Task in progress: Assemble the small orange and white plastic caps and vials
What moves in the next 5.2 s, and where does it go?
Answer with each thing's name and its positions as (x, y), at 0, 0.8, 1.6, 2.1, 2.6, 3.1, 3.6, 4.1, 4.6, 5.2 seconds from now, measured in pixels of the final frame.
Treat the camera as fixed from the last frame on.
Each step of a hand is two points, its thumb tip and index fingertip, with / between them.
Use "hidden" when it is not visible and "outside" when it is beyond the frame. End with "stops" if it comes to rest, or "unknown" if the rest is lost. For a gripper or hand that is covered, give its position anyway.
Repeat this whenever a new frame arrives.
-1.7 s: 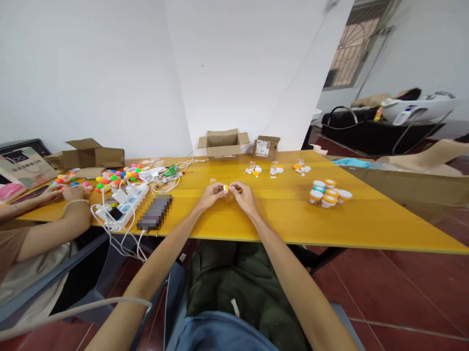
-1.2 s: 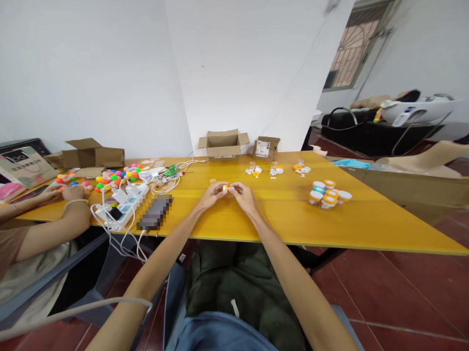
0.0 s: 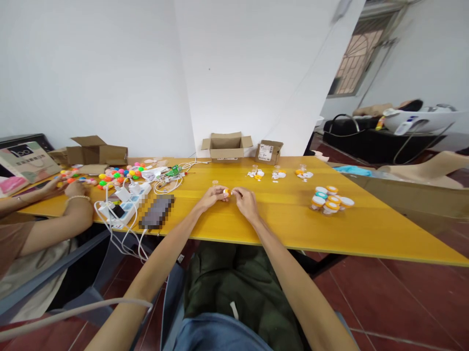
orange round plastic cap: (226, 193) (228, 195) (230, 196) (229, 198) (238, 192) (240, 195) (240, 194) (239, 194) (237, 195) hidden
small white plastic top piece: (231, 192) (240, 192) hidden hidden hidden (240, 191) stops
left hand: (232, 196)/(229, 193) (232, 202)/(225, 193) (230, 203)/(231, 195) (234, 203)/(232, 196) (232, 203)/(232, 195) (231, 204)/(233, 195) (232, 206)/(233, 196) (232, 207)/(235, 197) (232, 204)/(233, 197) (230, 203)/(233, 200)
right hand: (231, 192)/(227, 196) (230, 192)/(229, 192) (228, 198)/(226, 201) (228, 195)/(226, 197) (235, 190)/(232, 195) (237, 195)/(234, 196) (240, 187)/(239, 197) (238, 189)/(238, 199) (235, 192)/(238, 201) (233, 200)/(229, 201)

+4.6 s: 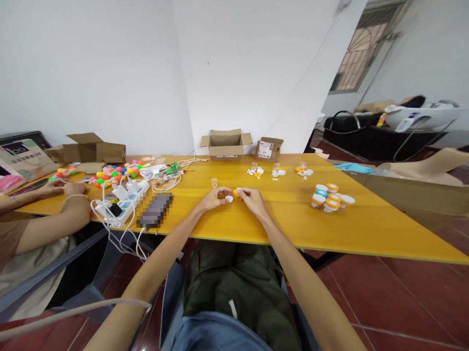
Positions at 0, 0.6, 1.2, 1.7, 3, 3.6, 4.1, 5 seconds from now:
left hand: (231, 202)/(232, 195) (229, 201)/(232, 198) (227, 202)/(228, 203) (226, 203)/(226, 203) (228, 204)/(226, 203) (229, 203)/(227, 202) (227, 201)/(228, 198) (232, 206)/(229, 197)
right hand: (234, 190)/(237, 199) (232, 198)/(228, 199) (231, 202)/(227, 204) (230, 203)/(226, 204) (229, 202)/(228, 205) (230, 201)/(228, 205) (236, 194)/(231, 193) (230, 192)/(230, 198)

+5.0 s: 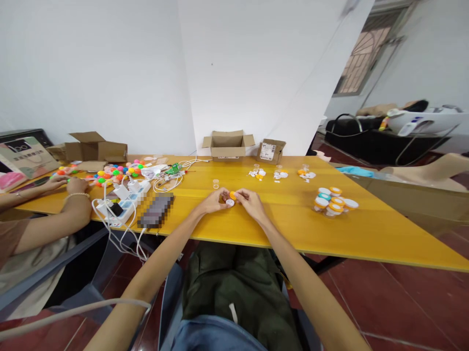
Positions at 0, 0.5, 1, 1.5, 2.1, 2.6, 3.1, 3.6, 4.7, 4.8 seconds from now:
right hand: (231, 193)/(231, 199) (230, 197)/(229, 202) (230, 201)/(224, 204) (230, 202)/(224, 203) (228, 202)/(224, 201) (229, 202)/(225, 201) (228, 202)/(226, 201) (228, 203)/(226, 201) (230, 198)/(228, 198) (232, 196)/(230, 196)

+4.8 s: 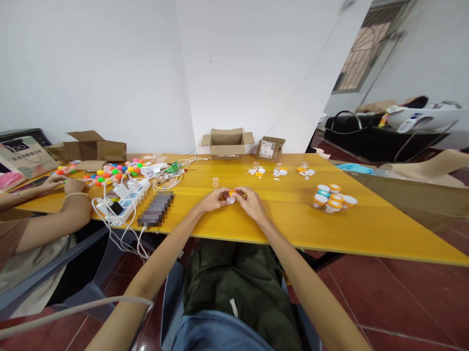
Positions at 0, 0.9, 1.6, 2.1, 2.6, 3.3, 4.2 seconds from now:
right hand: (231, 194)/(229, 194) (233, 199)/(230, 202) (233, 204)/(232, 206) (233, 203)/(233, 205) (234, 203)/(233, 206) (240, 199)/(235, 202) (234, 203)/(233, 205)

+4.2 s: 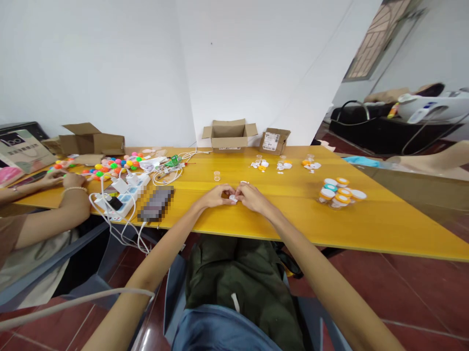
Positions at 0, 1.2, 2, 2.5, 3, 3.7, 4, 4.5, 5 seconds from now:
orange round plastic cap: hidden hidden (241, 190) (240, 191) (235, 192) (233, 195) stops
right hand: (236, 197)/(234, 199) (235, 197)/(231, 200) (244, 192)/(240, 189) (238, 188)/(240, 196) (234, 191)/(232, 197) (233, 197)/(227, 199) stops

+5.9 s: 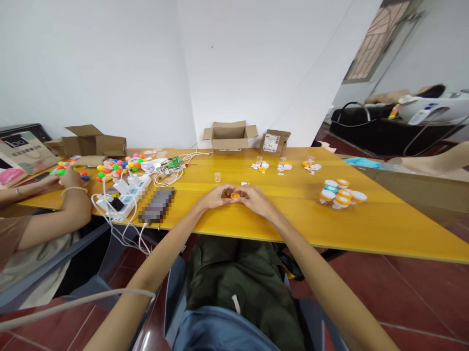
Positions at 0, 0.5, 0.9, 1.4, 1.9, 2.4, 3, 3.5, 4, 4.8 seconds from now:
white round plastic base: hidden (235, 199) (235, 200) (235, 200) (235, 200) (234, 200) (234, 200) (235, 200) (231, 189) (228, 185)
orange round plastic cap: (234, 196) (235, 197) (235, 197) (235, 197) (235, 197) (234, 197) (234, 198) (234, 197) (232, 186) (229, 182)
small white plastic top piece: (245, 184) (245, 184) (244, 185) (238, 190) (237, 194) (235, 194) (235, 194) (235, 194) (232, 182) (229, 180)
left hand: (238, 203)/(236, 196) (236, 203)/(236, 196) (236, 203)/(236, 197) (237, 202)/(235, 198) (237, 202)/(233, 198) (238, 202)/(233, 198) (238, 202)/(234, 199) (238, 202)/(233, 198) (235, 192)/(233, 185) (236, 190)/(234, 183)
right hand: (234, 198)/(230, 197) (245, 185)/(240, 178) (241, 187)/(237, 188) (235, 188)/(232, 190) (234, 191)/(229, 192) (234, 191)/(228, 193) (232, 191)/(229, 195) (233, 192)/(229, 195) (233, 185)/(230, 187) (233, 180)/(230, 189)

